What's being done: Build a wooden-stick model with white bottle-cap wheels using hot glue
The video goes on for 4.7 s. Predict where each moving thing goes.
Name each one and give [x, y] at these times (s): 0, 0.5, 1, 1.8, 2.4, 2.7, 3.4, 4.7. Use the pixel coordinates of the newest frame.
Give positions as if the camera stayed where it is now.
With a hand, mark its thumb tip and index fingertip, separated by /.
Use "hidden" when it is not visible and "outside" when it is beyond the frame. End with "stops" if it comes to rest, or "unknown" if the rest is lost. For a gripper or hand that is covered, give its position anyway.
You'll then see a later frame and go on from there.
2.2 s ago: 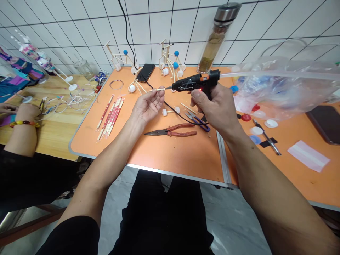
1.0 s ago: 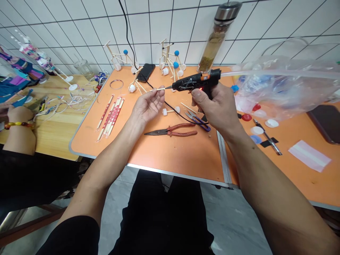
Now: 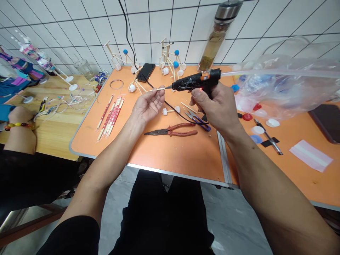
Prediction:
black hot glue gun: [198, 81] [198, 82] [198, 81] [198, 81] [198, 81] [198, 81] [198, 80] [211, 93]
right hand: [191, 88]/[193, 97] [191, 88]/[194, 97] [191, 88]/[194, 96] [192, 88]/[195, 97] [192, 88]/[194, 97] [192, 88]/[194, 97] [191, 86]/[194, 98] [210, 100]/[212, 100]

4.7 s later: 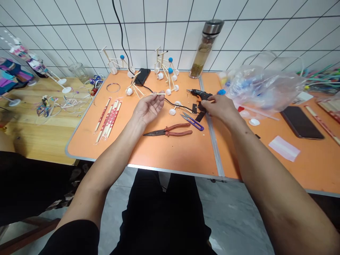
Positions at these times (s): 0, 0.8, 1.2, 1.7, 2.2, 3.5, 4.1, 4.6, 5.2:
stick axle with two white bottle-cap wheels: [175, 108] [175, 108] [173, 107] [168, 117] [168, 115] [173, 96] stops
left hand: [157, 96]/[160, 90] [157, 95]/[160, 89] [158, 95]/[158, 93] [156, 93]/[157, 91] [153, 92]/[155, 90] [158, 85]/[152, 86] [161, 86]/[154, 86] stops
right hand: [202, 103]/[204, 103] [185, 111]/[184, 107] [173, 108]/[174, 107] [168, 116]/[167, 116] [166, 112]/[171, 120] [170, 98]/[172, 100] [168, 99]/[171, 101] stops

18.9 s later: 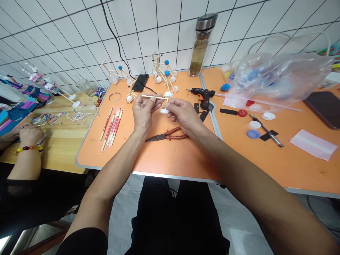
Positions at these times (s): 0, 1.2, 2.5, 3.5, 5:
left hand: [157, 93]/[150, 98] [157, 92]/[150, 97] [157, 92]/[153, 97] [158, 93]/[154, 98] [160, 104]/[157, 97]

